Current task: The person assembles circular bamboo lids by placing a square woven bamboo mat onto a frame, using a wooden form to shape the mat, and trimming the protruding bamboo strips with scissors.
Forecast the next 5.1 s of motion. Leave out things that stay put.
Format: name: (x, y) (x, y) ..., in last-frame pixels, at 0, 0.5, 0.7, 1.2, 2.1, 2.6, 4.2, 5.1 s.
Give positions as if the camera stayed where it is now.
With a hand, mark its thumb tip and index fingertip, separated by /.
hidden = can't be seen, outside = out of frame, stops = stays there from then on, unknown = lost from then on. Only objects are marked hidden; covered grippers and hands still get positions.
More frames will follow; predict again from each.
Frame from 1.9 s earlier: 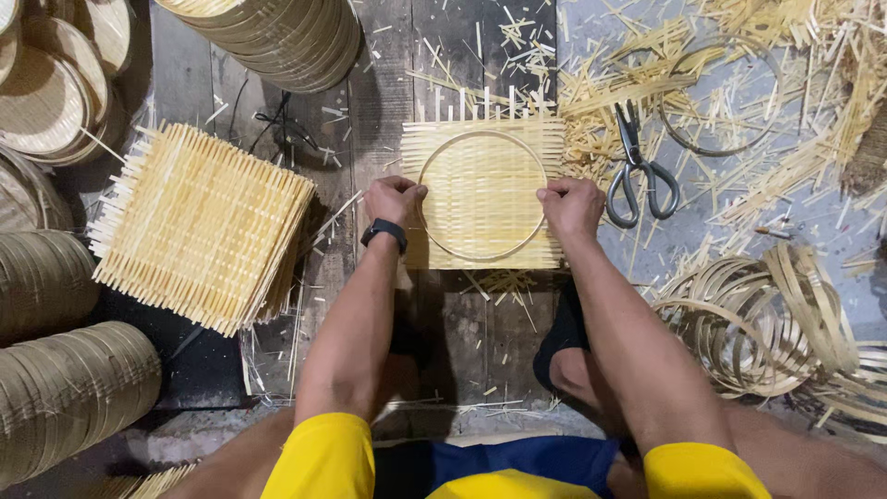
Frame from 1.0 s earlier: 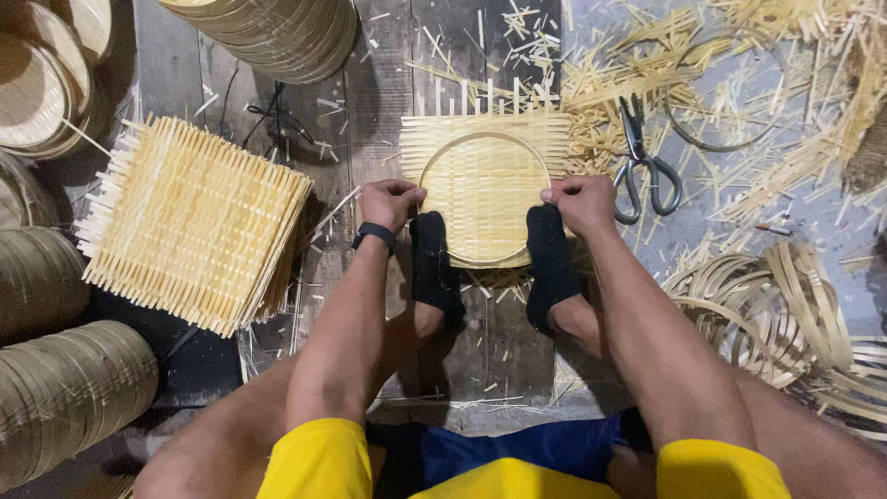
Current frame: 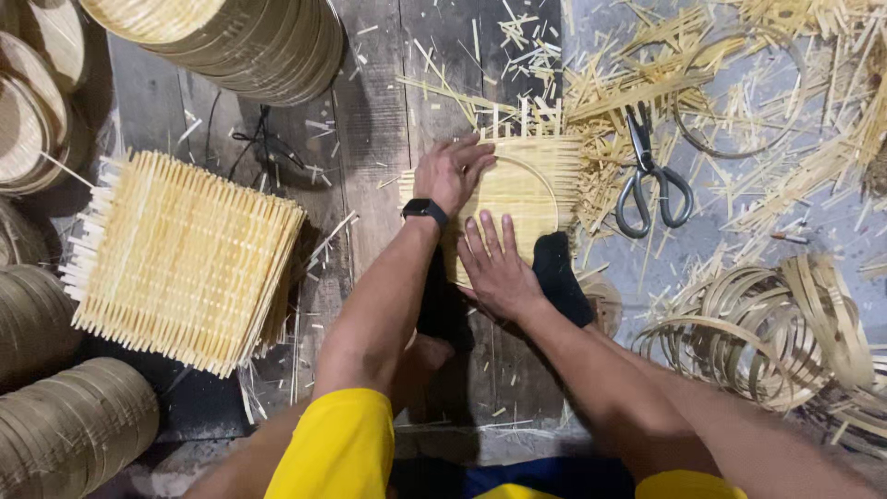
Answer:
square woven bamboo mat: (496, 208) (496, 201) (497, 192) (489, 191) (482, 210) (476, 208) (474, 222) (489, 237)
thin bamboo hoop: (499, 219) (493, 211) (492, 205) (488, 201) (482, 211) (476, 209) hidden hidden
round wooden form with handle: hidden hidden hidden hidden hidden hidden (478, 219) (487, 239)
large metal scissors: (647, 171) (647, 171) (647, 171) (647, 171) (647, 171) (647, 171) (647, 171) (643, 260)
left hand: (491, 159)/(488, 148) (475, 144)/(474, 139) (470, 137)/(469, 132) (471, 134)/(470, 126) (475, 132)/(463, 149) (432, 137)/(426, 171) (501, 235)/(443, 182) (466, 190)/(434, 168)
right hand: (460, 290)/(462, 237) (459, 273)/(454, 229) (453, 277)/(454, 223) (463, 214)/(471, 170) (516, 137)/(518, 166) (531, 137)/(528, 157) (879, 393)/outside (626, 287)/(639, 285)

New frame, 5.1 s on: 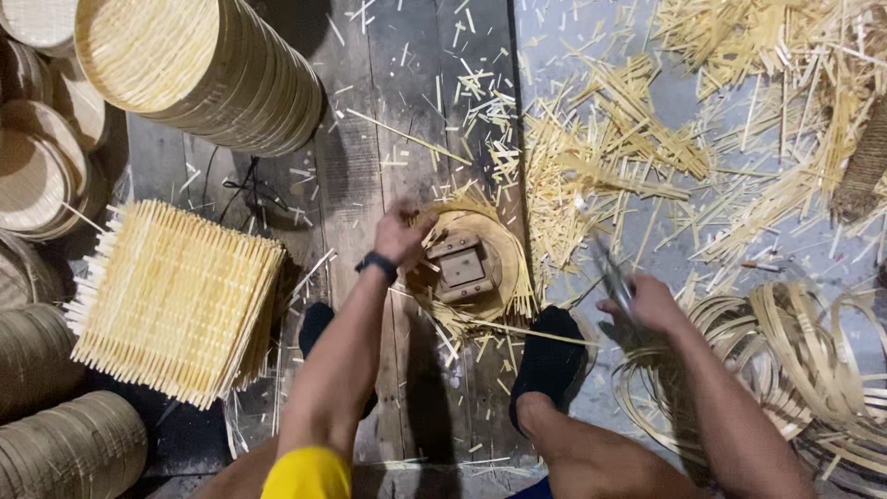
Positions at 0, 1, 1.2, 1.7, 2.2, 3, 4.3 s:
square woven bamboo mat: (468, 263) (474, 272) (466, 271) (468, 283) (460, 269) (457, 268) (464, 265)
round wooden form with handle: (466, 266) (474, 272) (469, 271) (473, 285) (465, 268) stops
large metal scissors: (613, 277) (533, 246) (550, 246) (528, 240) (518, 228) (527, 232) (516, 226)
left hand: (442, 223)/(413, 205) (503, 291)/(469, 244) (493, 295)/(476, 241) (482, 309)/(496, 252) (495, 271)/(458, 235) (472, 305)/(481, 248) (472, 288)/(465, 225)
right hand: (605, 303)/(620, 300) (551, 265)/(574, 250) (563, 261)/(580, 243) (553, 252)/(565, 236) (545, 243)/(562, 233) (555, 242)/(558, 231) (550, 238)/(565, 237)

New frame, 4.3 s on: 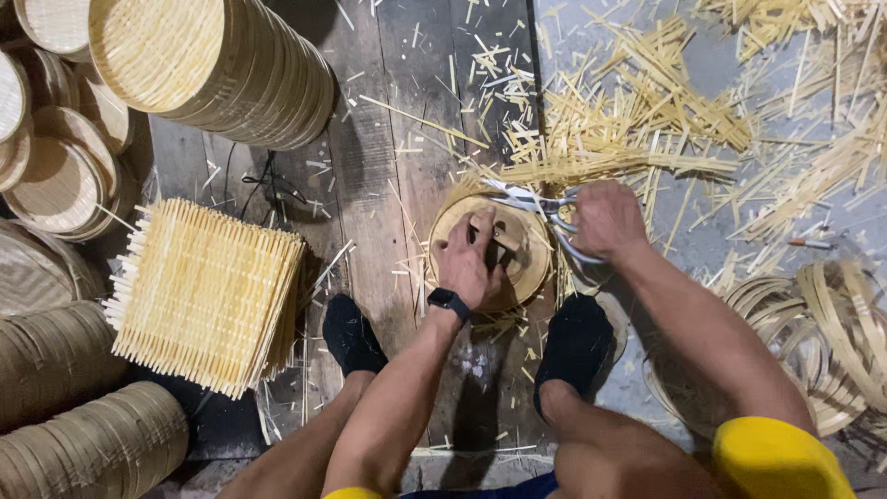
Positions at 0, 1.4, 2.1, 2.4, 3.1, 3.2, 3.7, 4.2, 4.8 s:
square woven bamboo mat: (488, 249) (480, 256) (489, 251) (494, 255) (498, 257) (500, 257) (501, 265) (493, 263) (497, 254)
round wooden form with handle: (492, 249) (484, 258) (492, 252) (497, 257) (498, 260) (499, 259) (500, 268) (490, 263) (494, 254)
large metal scissors: (543, 208) (573, 188) (559, 220) (563, 215) (648, 188) stops
left hand: (497, 273)/(488, 208) (481, 290)/(509, 233) (516, 279)/(483, 219) (513, 293)/(496, 223) (504, 195)/(495, 187) (514, 200)/(505, 198) (520, 208)/(509, 200) (443, 251)/(434, 251) (467, 290)/(474, 284)
right hand: (580, 219)/(596, 218) (587, 207)/(607, 209) (578, 240)/(597, 227) (580, 231)/(602, 217) (639, 220)/(678, 198) (606, 234)/(635, 213) (552, 249)/(559, 253) (549, 268)/(553, 269) (551, 276)/(552, 284)

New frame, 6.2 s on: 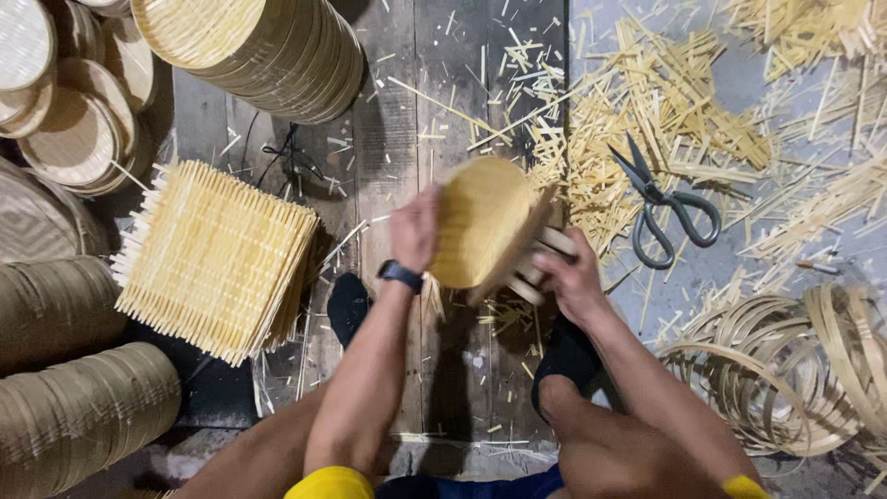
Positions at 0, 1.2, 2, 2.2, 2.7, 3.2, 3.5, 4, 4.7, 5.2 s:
square woven bamboo mat: (478, 222) (261, 3) (198, 19) stops
thin bamboo hoop: (478, 222) (261, 3) (198, 19) stops
round wooden form with handle: (527, 256) (600, 258) (530, 231) (507, 219) (492, 214) (492, 214) (492, 214) hidden hidden hidden
square woven bamboo mat: (218, 261) (218, 261) (218, 261) (218, 261) (218, 261) (200, 255) (270, 214) (489, 225) (496, 229) (496, 229)
left hand: (429, 195)/(437, 211) (272, 97)/(285, 72) (445, 198)/(426, 185) (447, 218)/(442, 210) (285, 275)/(226, 252) (260, 270)/(244, 251) (308, 236)/(308, 212) (441, 256)/(427, 244) (434, 235)/(396, 216) (390, 212)/(366, 195)
right hand: (539, 257)/(551, 232) (622, 273)/(620, 245) (591, 226)/(540, 207) (572, 198)/(526, 198) (556, 243)/(546, 247) (568, 252)/(558, 257) (575, 235)/(560, 239) (540, 228)/(550, 223) (843, 304)/(882, 301) outside

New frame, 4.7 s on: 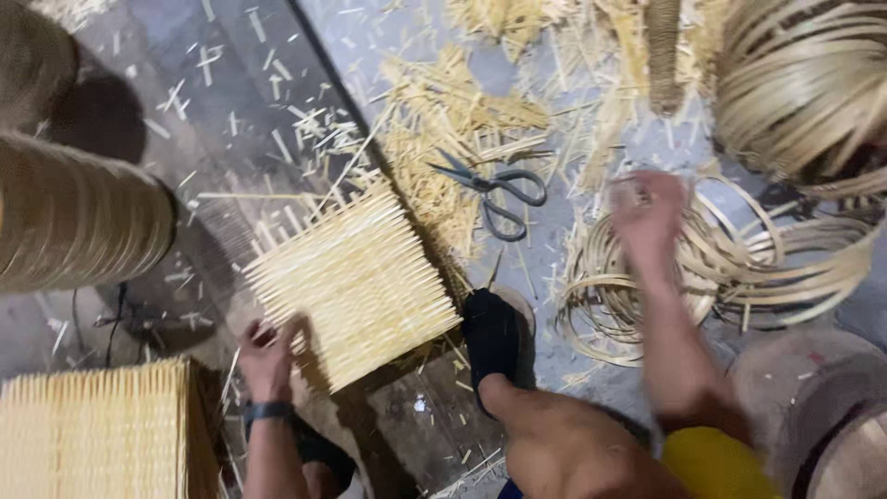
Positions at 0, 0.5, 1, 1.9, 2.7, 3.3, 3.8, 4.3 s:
thin bamboo hoop: hidden (715, 204) (377, 268) (383, 319) (357, 323) (352, 287) (349, 268) (385, 251)
left hand: (296, 319)/(252, 322) (233, 327)/(198, 325) (353, 249)/(369, 235) (276, 281)/(314, 296) (258, 276)/(264, 304) (295, 312)/(281, 304) (296, 298)/(287, 297) (321, 279)/(318, 279)
right hand: (618, 197)/(637, 182) (721, 214)/(722, 211) (386, 256)/(392, 226) (376, 261)/(370, 241) (376, 232)/(401, 256) (390, 244)/(394, 232) (396, 234)/(397, 226) (421, 222)/(432, 216)

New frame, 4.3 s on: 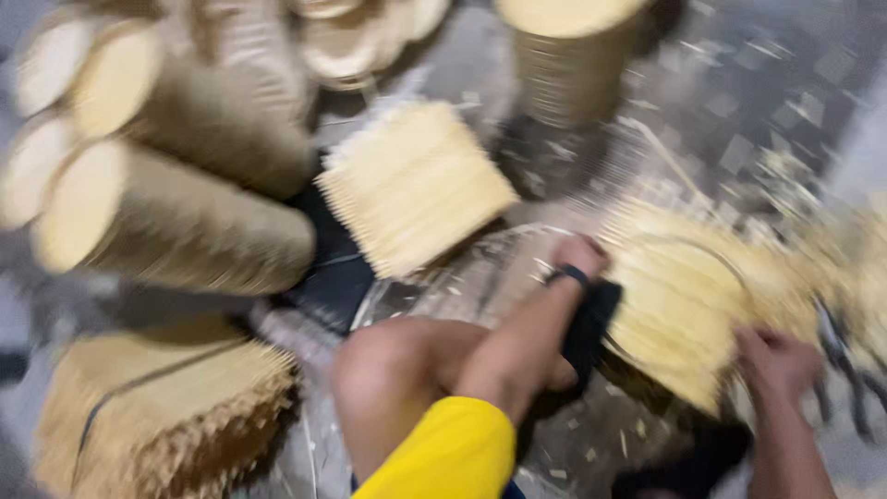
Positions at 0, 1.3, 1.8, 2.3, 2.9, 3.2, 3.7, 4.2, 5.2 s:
large metal scissors: (837, 358) (837, 358) (837, 358) (837, 358) (837, 358) (837, 358) (837, 358) (820, 375) (819, 401)
square woven bamboo mat: (672, 305) (694, 313) (668, 326) (661, 324) (641, 321) (659, 317) (656, 318) (664, 340) (663, 321)
thin bamboo hoop: (675, 305) (682, 330) (655, 330) (647, 327) (628, 324) (647, 318) (644, 317) hidden hidden
left hand: (604, 259)/(600, 256) (708, 278)/(706, 268) (700, 263)/(677, 267) (693, 259)/(665, 265) (664, 251)/(626, 266) (632, 226)/(622, 238) (646, 250)/(635, 252) (595, 346)/(616, 332) (637, 348)/(677, 311)
right hand: (739, 328)/(748, 335) (610, 369)/(636, 324) (718, 281)/(713, 285) (716, 277)/(698, 305) (705, 283)/(683, 314) (751, 322)/(747, 332) outside (792, 427)/(828, 420) (766, 408)/(768, 415)

